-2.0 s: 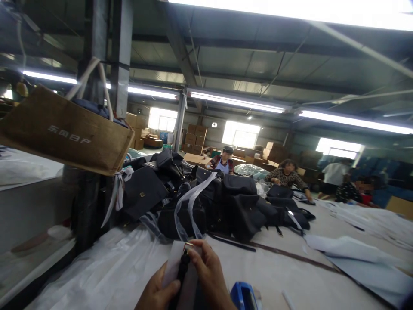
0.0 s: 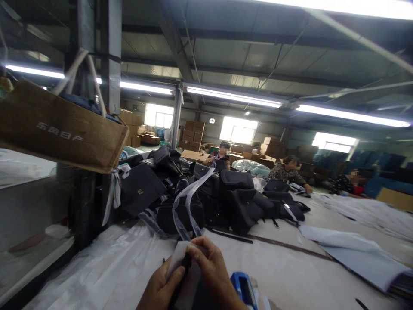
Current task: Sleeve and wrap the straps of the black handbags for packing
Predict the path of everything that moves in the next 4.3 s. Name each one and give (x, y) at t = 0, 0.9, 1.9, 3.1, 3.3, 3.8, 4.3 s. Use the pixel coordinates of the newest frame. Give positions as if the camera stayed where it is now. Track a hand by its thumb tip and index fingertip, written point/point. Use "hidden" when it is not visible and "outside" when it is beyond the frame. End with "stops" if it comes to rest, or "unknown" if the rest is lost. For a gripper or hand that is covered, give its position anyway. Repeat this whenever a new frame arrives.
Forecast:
white foam wrapping sheet: (179, 259) (178, 263) (183, 262) (199, 263) (197, 261) (196, 274) (193, 274)
left hand: (185, 265)/(190, 251) (183, 267)/(188, 254) (188, 268)/(192, 257) (196, 274)/(204, 266) (194, 277)/(204, 268) (201, 269)/(194, 266) (200, 269)/(192, 264)
right hand: (190, 249)/(190, 251) (194, 249)/(190, 251) (189, 252)/(195, 260) (204, 253)/(205, 254) (206, 250)/(205, 257) (214, 264)/(213, 253) outside

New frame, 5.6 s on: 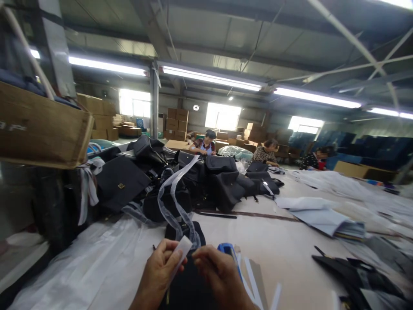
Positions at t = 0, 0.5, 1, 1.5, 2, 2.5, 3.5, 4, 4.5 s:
white foam wrapping sheet: (181, 253) (177, 248) (168, 248) (173, 252) (155, 264) (154, 263) (167, 260) (169, 264) (166, 265)
left hand: (184, 247)/(183, 249) (179, 245)/(179, 247) (171, 240)/(171, 244) (176, 239)/(177, 243) (153, 247)/(162, 245) (150, 262)/(161, 250) (172, 261)/(173, 257) (176, 273)/(172, 279) (170, 273)/(168, 279)
right hand: (201, 261)/(195, 265) (187, 247)/(184, 224) (176, 242)/(173, 237) (173, 237)/(173, 239) (167, 254)/(169, 250) (154, 270)/(161, 260) (165, 260)/(169, 256) (197, 264)/(199, 264) (243, 309)/outside

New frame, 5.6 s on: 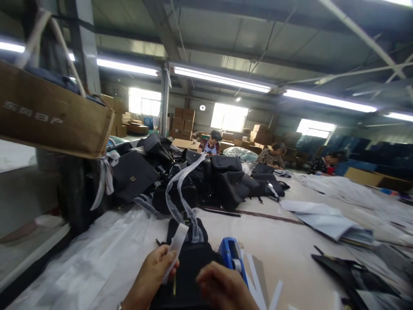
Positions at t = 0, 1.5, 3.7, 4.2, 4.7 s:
white foam wrapping sheet: (176, 246) (167, 251) (168, 261) stops
white foam wrapping sheet: hidden hidden hidden outside (213, 252)
black handbag: (190, 276) (190, 276) (190, 276) (183, 298) (181, 263)
left hand: (181, 249)/(178, 260) (172, 240)/(173, 248) outside outside unknown

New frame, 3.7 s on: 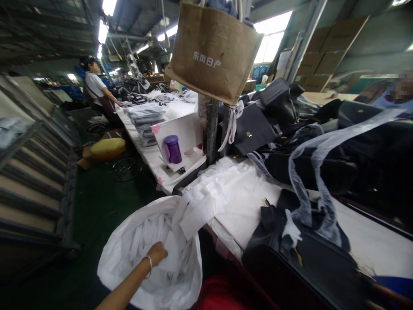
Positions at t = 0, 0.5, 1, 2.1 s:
white foam wrapping sheet: hidden (211, 225) outside outside
black handbag: (310, 263) (290, 268) (276, 229) (276, 229)
left hand: (172, 242)/(170, 245) (197, 234)/(192, 218) unknown

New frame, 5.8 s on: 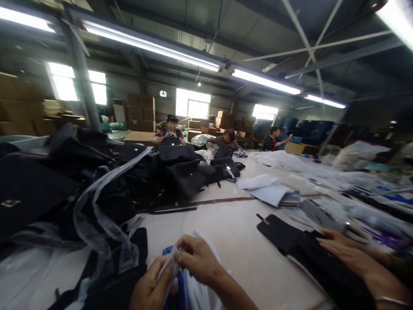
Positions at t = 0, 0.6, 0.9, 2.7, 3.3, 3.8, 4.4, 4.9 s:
white foam wrapping sheet: (169, 269) (174, 268) (171, 278) outside outside outside outside outside
right hand: (177, 255)/(172, 255) (177, 252)/(172, 255) (176, 266)/(174, 255) unknown

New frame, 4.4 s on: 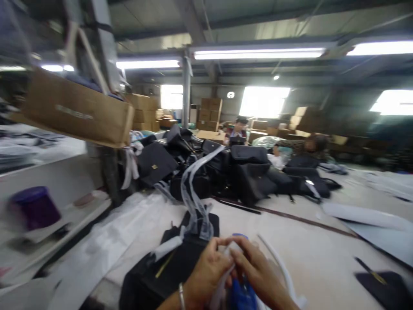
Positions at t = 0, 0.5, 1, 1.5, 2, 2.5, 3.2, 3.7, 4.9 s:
white foam wrapping sheet: (227, 261) (228, 273) (223, 278) (221, 276) (218, 267) (221, 271) (222, 276) (224, 278) (219, 262)
left hand: (239, 254)/(237, 249) (235, 255)/(239, 253) (232, 255)/(230, 250) (223, 264)/(233, 272) (228, 270)/(232, 273) (231, 271)/(226, 282) (231, 270)/(227, 286) (232, 272)/(229, 284) (222, 257)/(214, 279)
right hand: (237, 253)/(231, 248) (243, 260)/(237, 247) (232, 250)/(231, 247) (227, 278)/(225, 272) (225, 277)/(225, 275) (258, 304)/outside outside (234, 281)/(226, 266) (233, 257)/(217, 234)

